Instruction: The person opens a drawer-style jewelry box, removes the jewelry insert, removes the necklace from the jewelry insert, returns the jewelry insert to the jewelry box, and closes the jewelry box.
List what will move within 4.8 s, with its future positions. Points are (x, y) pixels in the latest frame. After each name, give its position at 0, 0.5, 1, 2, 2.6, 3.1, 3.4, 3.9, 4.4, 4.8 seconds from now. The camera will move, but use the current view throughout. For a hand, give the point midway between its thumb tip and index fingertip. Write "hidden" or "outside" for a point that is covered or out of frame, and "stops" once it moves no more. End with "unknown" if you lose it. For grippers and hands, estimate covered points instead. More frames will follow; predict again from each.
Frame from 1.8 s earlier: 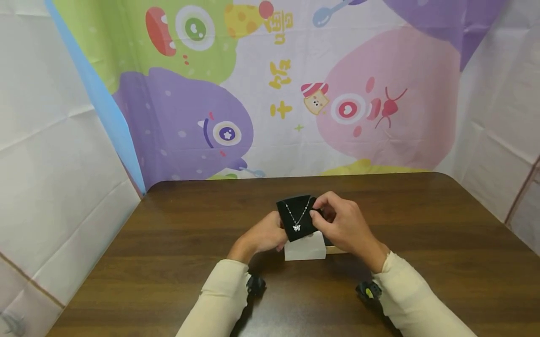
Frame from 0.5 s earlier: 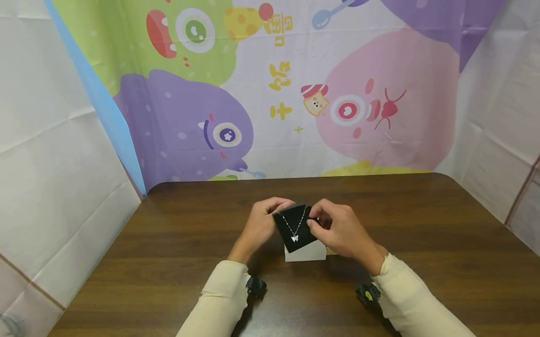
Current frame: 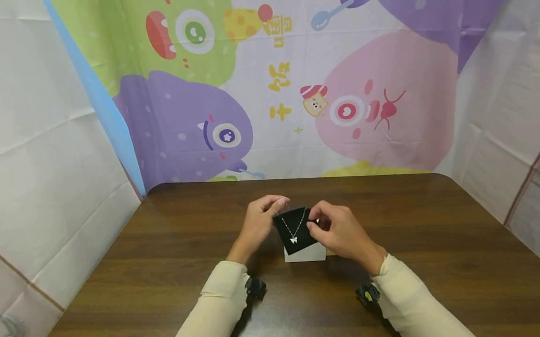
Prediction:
left hand: (283, 199) (283, 199) (282, 199) (282, 198) (280, 195) (281, 191) (283, 189) (284, 185) stops

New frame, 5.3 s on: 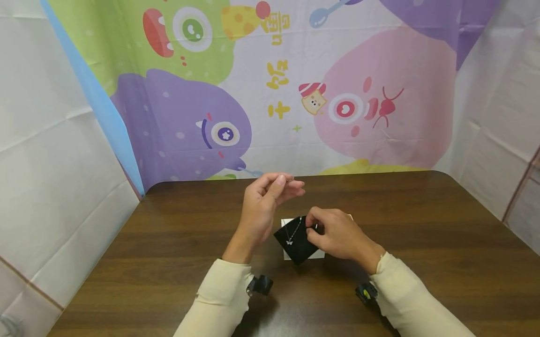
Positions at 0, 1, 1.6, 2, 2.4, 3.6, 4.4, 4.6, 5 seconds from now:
silver butterfly necklace: (290, 237) (298, 229) (298, 236) (293, 244) (289, 244) (270, 225) (258, 230) (257, 231) (250, 229)
left hand: (286, 178) (289, 178) (288, 175) (287, 175) (285, 172) (259, 163) (247, 165) (244, 165) (241, 167)

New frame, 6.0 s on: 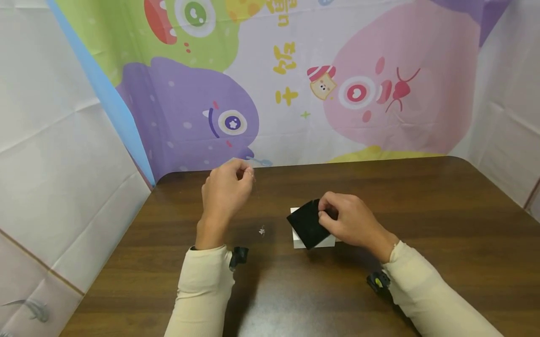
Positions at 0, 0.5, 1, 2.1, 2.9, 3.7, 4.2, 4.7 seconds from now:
left hand: (250, 171) (250, 181) (247, 192) (250, 200) (256, 208) (251, 212) (258, 216) (258, 219)

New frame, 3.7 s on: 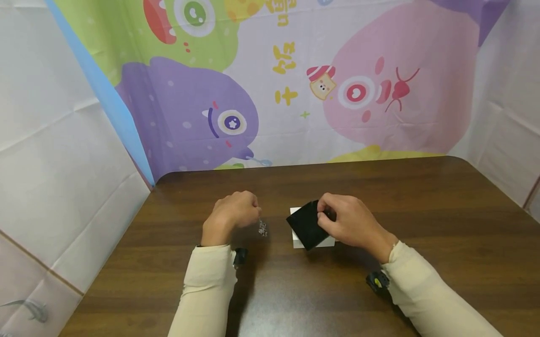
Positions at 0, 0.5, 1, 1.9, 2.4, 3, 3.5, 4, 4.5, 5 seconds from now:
black velvet jewelry insert: (310, 225) (309, 225) (308, 225) (308, 224) (310, 223) (314, 220) (320, 214) (326, 209) (337, 196) (346, 196)
left hand: (250, 211) (257, 216) (258, 219) (268, 221) (282, 228) (288, 225) (289, 229) (291, 230) stops
right hand: (316, 212) (317, 212) (316, 212) (316, 210) (319, 209) (322, 206) (329, 200) (335, 196) (348, 186) (353, 186)

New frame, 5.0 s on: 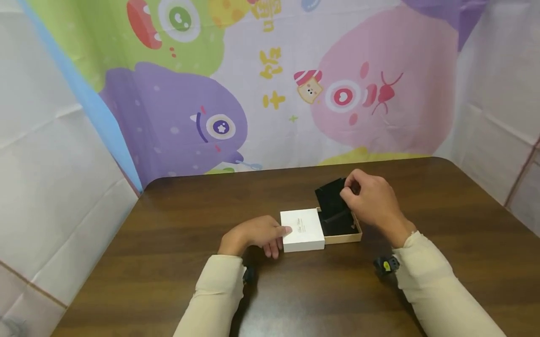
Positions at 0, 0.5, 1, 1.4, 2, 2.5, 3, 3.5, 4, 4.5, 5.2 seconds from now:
black velvet jewelry insert: (334, 198) (336, 202) (336, 208) (338, 215) (340, 217) stops
right hand: (341, 188) (342, 192) (340, 194) (340, 198) (342, 200) (341, 202) (340, 197) (339, 203) stops

